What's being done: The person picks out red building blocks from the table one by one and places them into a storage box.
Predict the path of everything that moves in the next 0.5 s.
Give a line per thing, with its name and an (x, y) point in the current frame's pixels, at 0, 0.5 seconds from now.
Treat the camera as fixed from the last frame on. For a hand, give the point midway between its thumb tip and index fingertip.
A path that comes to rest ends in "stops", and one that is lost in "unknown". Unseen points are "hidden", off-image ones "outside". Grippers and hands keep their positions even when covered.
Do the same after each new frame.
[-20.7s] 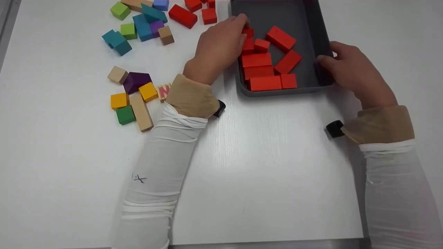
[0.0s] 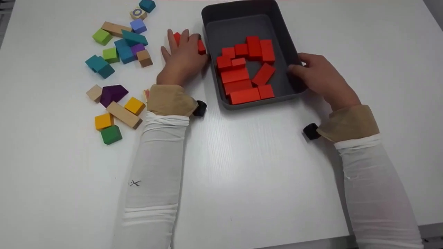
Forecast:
left hand: (206, 47) (209, 56)

